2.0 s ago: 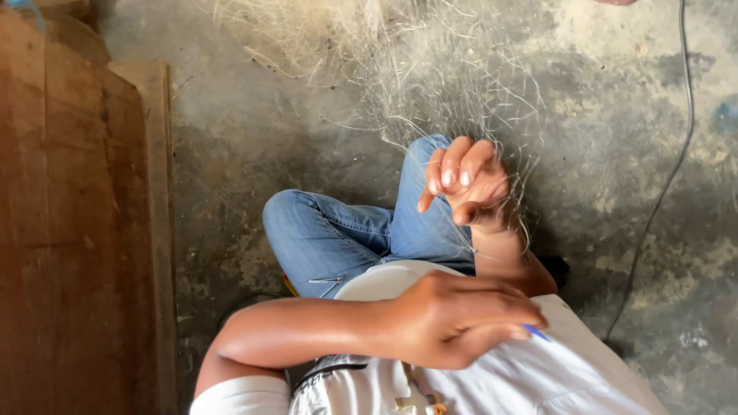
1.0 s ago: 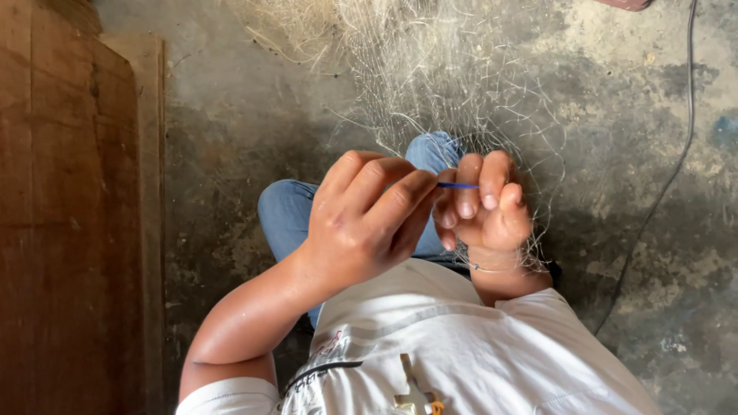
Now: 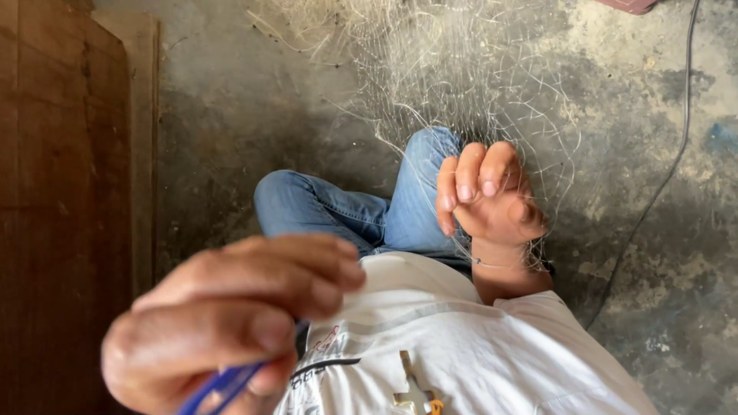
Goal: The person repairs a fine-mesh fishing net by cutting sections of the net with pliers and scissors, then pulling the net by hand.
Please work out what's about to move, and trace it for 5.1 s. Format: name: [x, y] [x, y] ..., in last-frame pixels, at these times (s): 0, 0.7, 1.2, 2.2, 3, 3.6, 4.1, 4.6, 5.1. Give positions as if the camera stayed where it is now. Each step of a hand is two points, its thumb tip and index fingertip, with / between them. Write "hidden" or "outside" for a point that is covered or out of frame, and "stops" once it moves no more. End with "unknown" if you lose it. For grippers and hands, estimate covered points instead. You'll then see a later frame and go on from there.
fine-mesh fishing net: [444, 71] [425, 74] [437, 70] [452, 69] [465, 83] [440, 87] [447, 88] [438, 85] [443, 89]
blue netting needle: [225, 386] [429, 153] [431, 170] [249, 399] [503, 391] [503, 351] stops
left hand: [276, 370]/[280, 334] [396, 175]/[424, 146] [412, 168]/[411, 157] [267, 393]/[275, 364] [456, 399]/[490, 348] [407, 173]/[398, 176] [403, 171]/[397, 173] [415, 185]/[415, 187] [424, 173]/[413, 155]
right hand: [517, 209]/[492, 193] [508, 171]/[487, 193] [509, 174]/[487, 199] [573, 221]/[502, 203] [618, 224]/[575, 210] [631, 197]/[581, 184] [651, 208]/[590, 196] [641, 224]/[571, 200] [614, 240]/[554, 197]

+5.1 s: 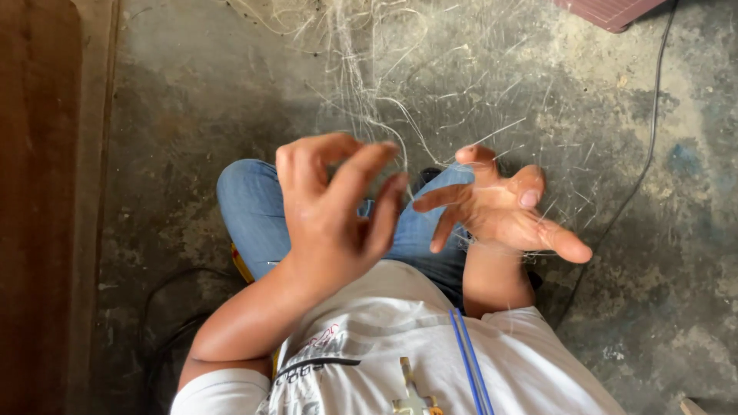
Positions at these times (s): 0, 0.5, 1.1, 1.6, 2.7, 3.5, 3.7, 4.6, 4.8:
fine-mesh fishing net: [421, 81] [458, 86] [448, 86] [444, 82] [439, 76] [446, 75] [443, 75] [435, 75] [438, 79]
small metal clippers: [276, 263] [276, 263] [276, 263] [276, 263] hidden hidden hidden [267, 267] [277, 223]
left hand: [396, 171]/[384, 151] [437, 184]/[415, 172] [453, 238]/[464, 234] [452, 237]/[462, 233] [471, 208]/[483, 173] [434, 238]/[446, 217] [395, 197]/[403, 185] [263, 271]/[266, 257] [277, 232]/[280, 215]
right hand: [587, 255]/[530, 206] [597, 270]/[544, 215] [615, 247]/[554, 211] [623, 244]/[549, 211] [619, 231]/[540, 211] [627, 220]/[549, 198] [624, 216]/[548, 187] [614, 221]/[521, 191] [614, 230]/[514, 192]

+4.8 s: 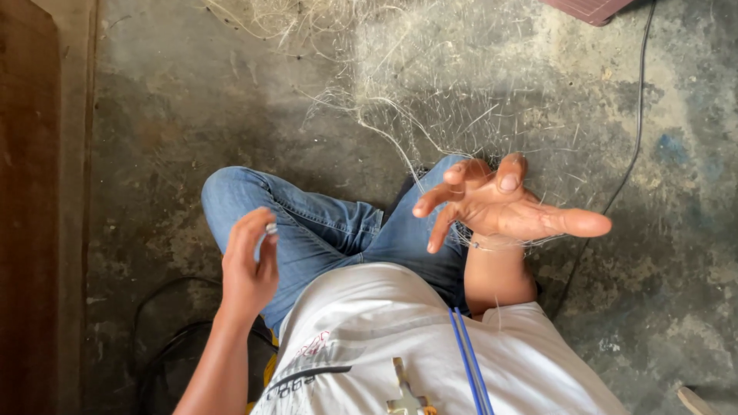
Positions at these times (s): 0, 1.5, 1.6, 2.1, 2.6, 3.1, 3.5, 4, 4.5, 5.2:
fine-mesh fishing net: [427, 78] [443, 87] [444, 87] stops
small metal clippers: [271, 229] [393, 190] [393, 189] [394, 191] [381, 187] stops
left hand: [271, 239]/[274, 221] [394, 219]/[379, 188] [393, 219]/[380, 189] [387, 218]/[380, 194] [366, 198]/[366, 184] [362, 195]/[366, 181] [362, 194]/[368, 181] [363, 194]/[368, 181] [358, 190]/[366, 179] [358, 188]/[368, 180]
right hand: [609, 223]/[508, 190] [578, 260]/[478, 206] [578, 261]/[478, 207] [579, 261]/[476, 208] [578, 264]/[477, 208] [577, 264]/[474, 212] [580, 260]/[472, 211] stops

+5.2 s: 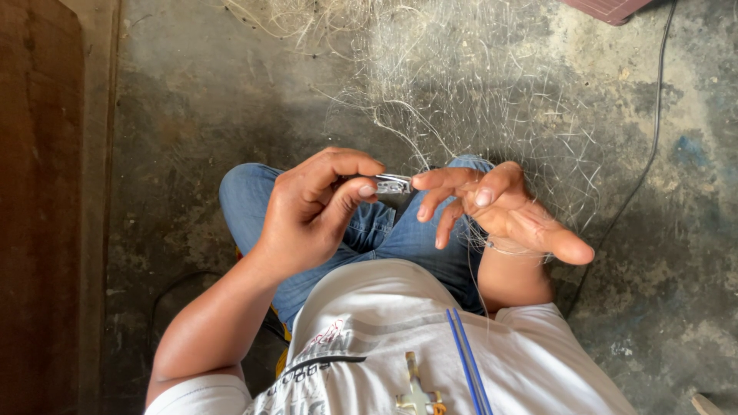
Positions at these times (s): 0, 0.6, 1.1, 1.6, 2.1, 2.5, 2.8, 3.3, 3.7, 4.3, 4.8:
fine-mesh fishing net: [461, 83] [462, 83] [460, 83] [458, 83] [454, 83] [454, 84] [453, 84] [451, 83] [448, 84] stops
left hand: [368, 182]/[378, 174] [369, 183]/[378, 173] [367, 183]/[371, 169] [376, 202]/[373, 172] [376, 195]/[379, 172] [377, 198]/[381, 176] [377, 197]/[381, 174] [380, 199]/[377, 174] [382, 202]/[377, 175] [377, 210]/[382, 185] [363, 221]/[373, 204]
right hand: [588, 255]/[481, 206] [586, 254]/[481, 205] [583, 255]/[480, 204] [574, 256]/[475, 200] [569, 258]/[470, 201] [567, 256]/[469, 202] [566, 258]/[469, 202] [562, 259]/[466, 201] [557, 261]/[462, 204] [555, 262]/[464, 204] [561, 265]/[468, 205]

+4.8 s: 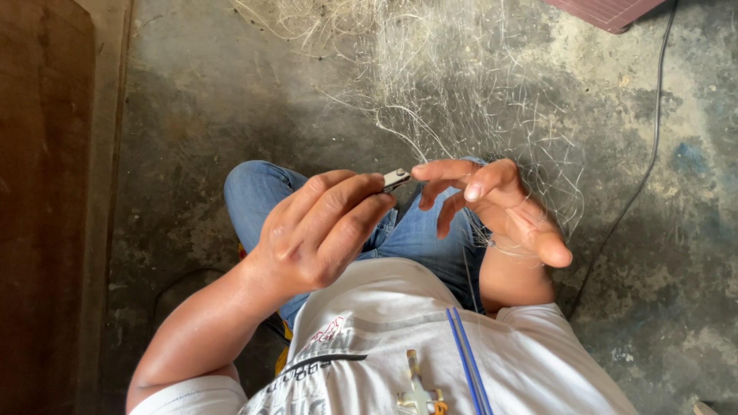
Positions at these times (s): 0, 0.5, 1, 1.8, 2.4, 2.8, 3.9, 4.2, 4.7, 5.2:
fine-mesh fishing net: [454, 83] [443, 57] [430, 60] [453, 63] [456, 68] [458, 69] [473, 74] [474, 73] [468, 71] [466, 62]
blue netting needle: [468, 361] [468, 361] [468, 361] [421, 244] [477, 223] [470, 325] [455, 351] [456, 354] [472, 348] [592, 344]
small metal clippers: [392, 180] [329, 251] [300, 284] stops
left hand: [374, 211]/[383, 195] [313, 270]/[310, 249] [387, 369]/[409, 349] [409, 244]/[446, 228] [457, 228]/[479, 207] [469, 364]/[495, 347] [463, 395]/[477, 374] [464, 396]/[477, 379] [485, 387]/[499, 372] [577, 326]/[589, 328]
right hand: [566, 258]/[474, 199] [628, 209]/[545, 177] [603, 217]/[526, 178] [584, 241]/[523, 196] [583, 248]/[511, 199] [580, 240]/[523, 186] [536, 234]/[515, 182] [529, 235]/[515, 181] [503, 229]/[509, 182] [486, 208]/[525, 190]

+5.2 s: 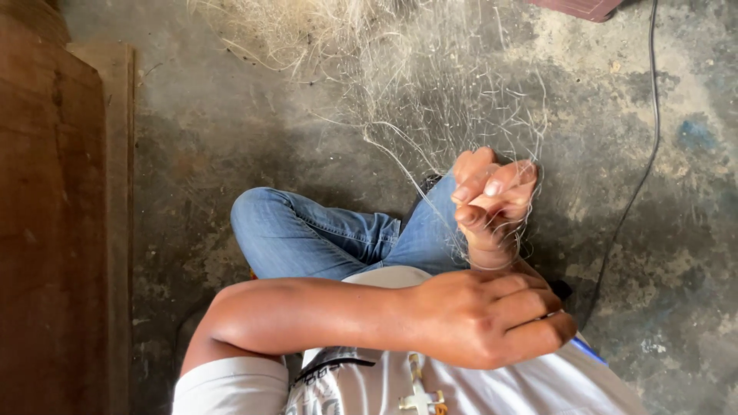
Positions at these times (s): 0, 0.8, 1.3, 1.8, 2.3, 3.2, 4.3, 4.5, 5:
fine-mesh fishing net: [421, 78] [410, 73] [411, 57] [413, 58] [403, 62] [418, 72] [411, 86] [413, 82] [423, 82]
blue netting needle: [571, 338] [418, 199] [414, 188] [352, 282] [411, 192] [416, 212] [352, 395] [427, 360] [429, 192]
left hand: [554, 321]/[568, 322] [413, 198]/[412, 193] [404, 191]/[409, 183] [351, 259]/[380, 262] [397, 194]/[406, 178] [405, 240]/[421, 232] [344, 389]/[369, 375] [399, 358]/[429, 354] [419, 195]/[420, 183]
right hand: [459, 213]/[495, 192] [458, 219]/[473, 193] [463, 220]/[478, 194] [440, 196]/[469, 176] [446, 207]/[466, 183] [421, 209]/[459, 196] [424, 226]/[466, 197] [440, 252]/[470, 196] [495, 265]/[488, 184]

